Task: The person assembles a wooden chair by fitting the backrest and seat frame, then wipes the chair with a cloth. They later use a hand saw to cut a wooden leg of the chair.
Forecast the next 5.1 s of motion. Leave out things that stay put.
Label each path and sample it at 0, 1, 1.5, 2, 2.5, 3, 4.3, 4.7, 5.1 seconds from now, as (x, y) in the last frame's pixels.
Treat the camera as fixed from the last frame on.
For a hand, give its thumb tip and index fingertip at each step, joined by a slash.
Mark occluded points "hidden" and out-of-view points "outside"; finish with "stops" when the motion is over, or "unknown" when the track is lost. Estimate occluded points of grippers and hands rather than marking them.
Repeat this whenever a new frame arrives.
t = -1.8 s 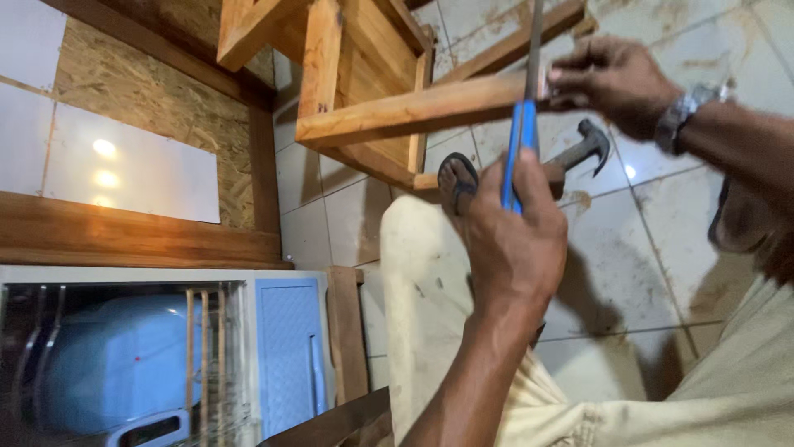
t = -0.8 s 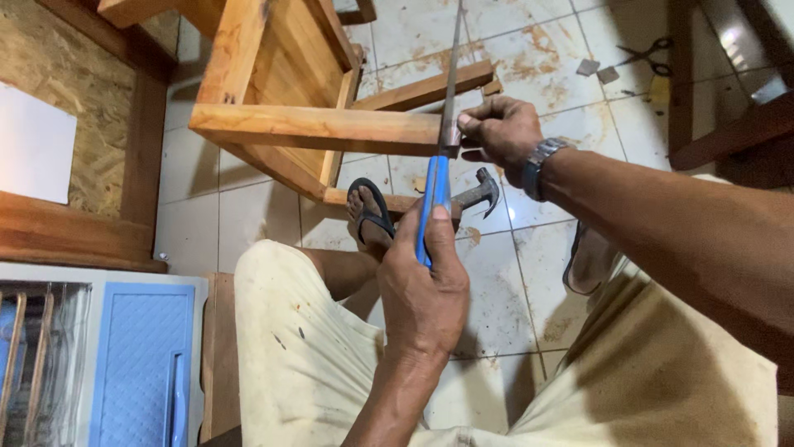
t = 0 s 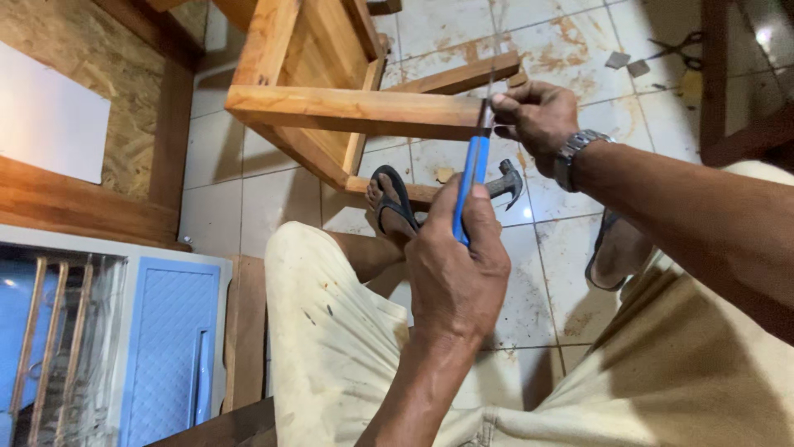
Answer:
blue-handled hand saw: (479, 143) (471, 171) (481, 100) (462, 205) (462, 238) (486, 111) (509, 81) (473, 232) (502, 136)
left hand: (481, 187)/(479, 177) (467, 219)/(473, 218) (488, 122)/(494, 146) (461, 257)/(470, 241) (457, 292)/(458, 267) (494, 145)/(502, 173) (516, 116)/(518, 145) (468, 298)/(471, 266) (502, 180)/(504, 176)
right hand: (496, 99)/(501, 101) (506, 101)/(512, 102) (508, 94)/(514, 97) (519, 90)/(525, 93) (525, 90)/(531, 96) (523, 93)/(523, 92) (529, 80)/(534, 81) (538, 66)/(538, 61) (531, 77)/(536, 79)

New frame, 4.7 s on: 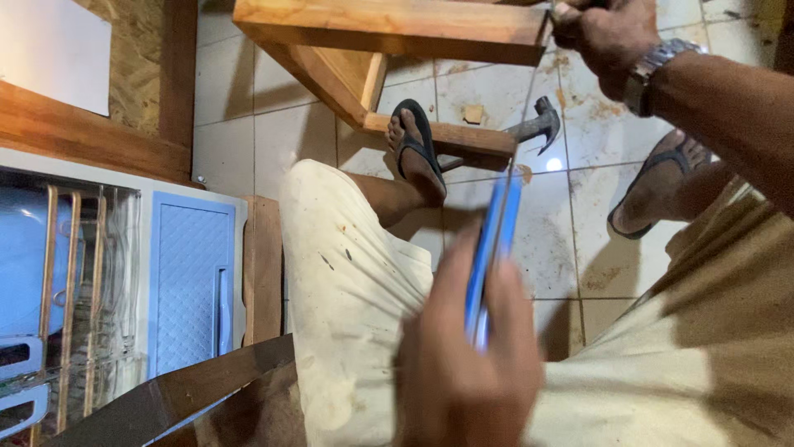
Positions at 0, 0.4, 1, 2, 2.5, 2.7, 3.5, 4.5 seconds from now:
blue-handled hand saw: (509, 184) (540, 72) (536, 28) (514, 197) (531, 107) (511, 180) (532, 119) (546, 114)
left hand: (506, 254)/(506, 222) (543, 121)/(540, 121) (548, 56)/(543, 77) (516, 265)/(506, 235) (535, 170)/(536, 148) (506, 244)/(507, 216) (527, 178)/(533, 170) (544, 173)/(547, 180)
right hand: (561, 14)/(561, 9) (553, 26)/(559, 28) (550, 30)/(555, 24) (569, 33)/(568, 26) (564, 31)/(563, 30) (560, 27)/(560, 34) (566, 33)/(563, 37) (565, 46)/(569, 48)

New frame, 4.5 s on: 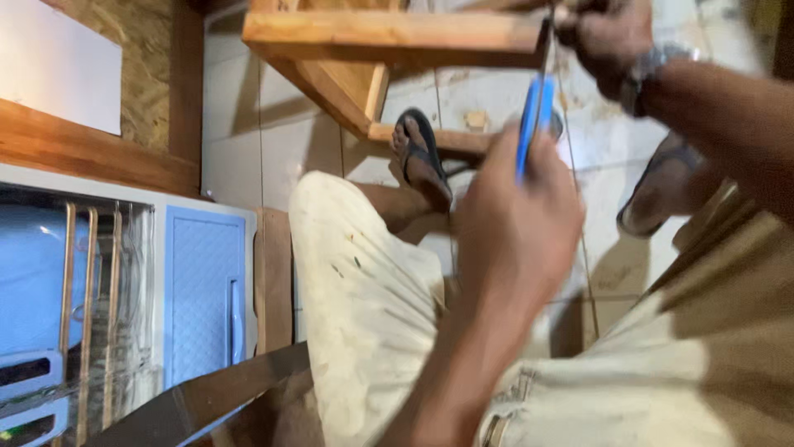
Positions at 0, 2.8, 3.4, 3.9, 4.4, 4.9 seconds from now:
blue-handled hand saw: (542, 87) (541, 126) (561, 40) (561, 18) (552, 177) (569, 150)
left hand: (545, 147)/(549, 154) (548, 204)/(554, 199) (574, 84)/(569, 93) (578, 34)/(571, 58) (563, 225)/(545, 188) (575, 217)/(557, 183)
right hand: (562, 17)/(566, 19) (556, 16)/(556, 18) (552, 10)/(553, 11) (550, 26)/(558, 21) (560, 6)/outside (560, 8)/(566, 3)

